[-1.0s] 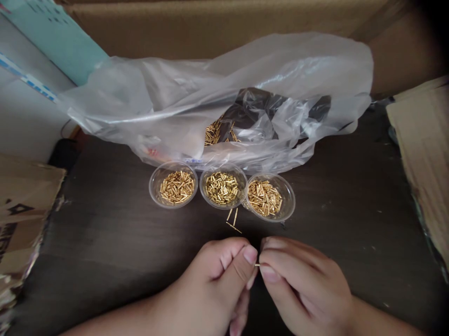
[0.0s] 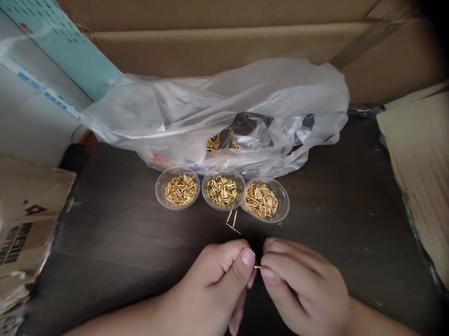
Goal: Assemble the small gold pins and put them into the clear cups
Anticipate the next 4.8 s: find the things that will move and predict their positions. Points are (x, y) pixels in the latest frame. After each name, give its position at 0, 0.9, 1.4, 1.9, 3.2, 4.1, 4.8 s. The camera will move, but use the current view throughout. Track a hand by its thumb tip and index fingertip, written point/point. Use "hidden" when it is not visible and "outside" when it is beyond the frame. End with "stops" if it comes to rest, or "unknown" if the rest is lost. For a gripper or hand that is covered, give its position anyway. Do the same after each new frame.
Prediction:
small gold pin: (257, 267) (310, 253) (271, 233) (232, 213) (261, 283) (266, 286) (270, 294)
translucent plastic bag of gold pins: (224, 121) (224, 121) (186, 119) (192, 129) stops
left hand: (254, 248)/(248, 289) (259, 268)/(241, 277) (256, 273)/(238, 277) (260, 276)/(241, 276) (254, 277)/(249, 290) (262, 277)/(257, 297) (264, 285)/(261, 306)
right hand: (269, 262)/(262, 280) (322, 243)/(293, 253) (92, 153)/(105, 162) (242, 214)/(262, 247) (263, 287)/(266, 286) (272, 290)/(275, 301) (277, 299)/(278, 310)

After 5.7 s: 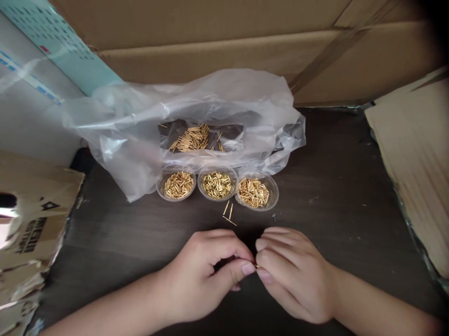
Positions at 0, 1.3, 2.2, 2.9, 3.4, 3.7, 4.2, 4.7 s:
small gold pin: (257, 267) (257, 261) (252, 262) (252, 264) (251, 261) stops
left hand: (254, 263)/(252, 278) (256, 250)/(243, 280) (255, 247)/(244, 278) (251, 245)/(241, 277) (250, 244)/(241, 276) (250, 246)/(239, 279) (247, 238)/(240, 273) (248, 242)/(241, 271)
right hand: (260, 268)/(267, 281) (260, 263)/(258, 278) (258, 263)/(256, 274) (252, 262)/(259, 281) (252, 259)/(261, 279) (251, 260)/(259, 277) (249, 257)/(255, 268) (253, 257)/(253, 265)

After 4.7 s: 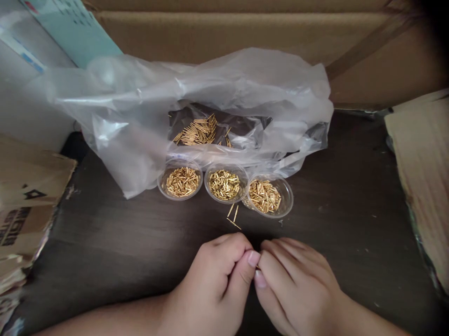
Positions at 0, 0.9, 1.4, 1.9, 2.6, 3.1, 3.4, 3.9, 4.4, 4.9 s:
small gold pin: (257, 269) hidden hidden hidden (255, 258) (253, 257) (253, 257) (258, 253) (275, 266) (261, 254)
left hand: (256, 249)/(247, 281) (249, 258)/(251, 267) (250, 269)/(247, 277) (247, 256)/(242, 263) (247, 256)/(233, 275) (220, 175)/(215, 183) (220, 173)/(217, 182) (231, 176)/(218, 183) (266, 256)/(250, 288) (259, 243)/(250, 261)
right hand: (260, 266)/(257, 273) (257, 259)/(267, 277) (255, 269)/(251, 263) (252, 257)/(246, 254) (260, 261)/(259, 269) (261, 260)/(261, 270) (263, 262)/(262, 270) (266, 255)/(261, 262) (282, 267)/(272, 272) (268, 257)/(266, 269)

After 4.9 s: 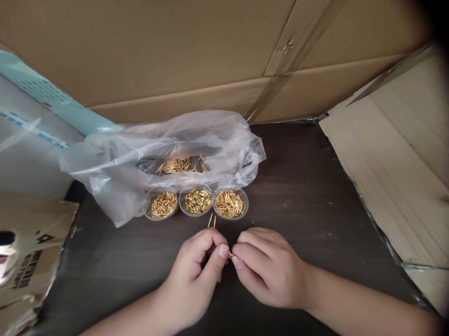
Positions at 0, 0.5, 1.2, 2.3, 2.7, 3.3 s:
right hand: (236, 256)/(240, 268) (245, 257)/(250, 274) (244, 258)/(258, 273) (245, 257)/(255, 274) stops

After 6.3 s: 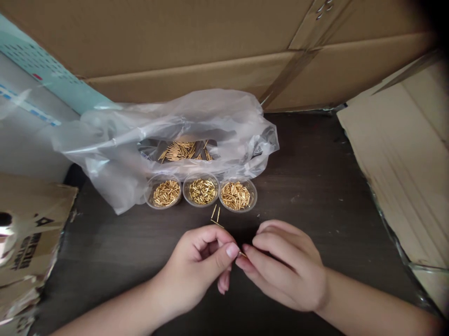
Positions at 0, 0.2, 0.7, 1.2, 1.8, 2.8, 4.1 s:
small gold pin: (243, 254) (242, 255) (236, 250) (235, 249) (233, 248) (236, 252) hidden
left hand: (241, 246)/(233, 260) (235, 240)/(230, 258) (233, 235)/(226, 259) (232, 234)/(225, 260) (233, 234)/(224, 260) (233, 239)/(228, 264) (233, 249)/(226, 269)
right hand: (242, 251)/(244, 259) (245, 254)/(245, 259) (243, 251)/(242, 261) (244, 253)/(241, 262) (244, 259)/(233, 256) (245, 254)/(246, 269) (242, 260)/(241, 262)

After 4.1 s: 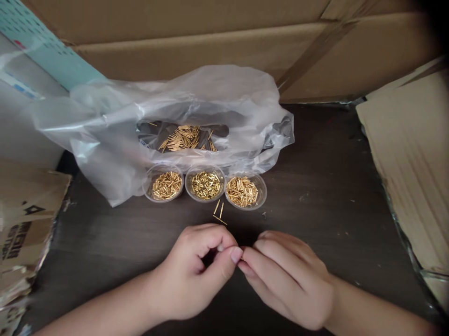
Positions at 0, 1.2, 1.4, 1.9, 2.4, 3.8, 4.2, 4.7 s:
left hand: (238, 249)/(229, 270) (236, 241)/(232, 259) (236, 240)/(231, 257) (239, 241)/(235, 260) (239, 244)/(235, 263) (238, 247)/(242, 259) (237, 257)/(242, 267) (236, 254)/(237, 270)
right hand: (247, 261)/(245, 263) (247, 249)/(258, 271) (248, 251)/(262, 268) (247, 252)/(263, 269) (249, 253)/(264, 269) (249, 248)/(262, 271) (246, 253)/(268, 271) (243, 252)/(266, 272)

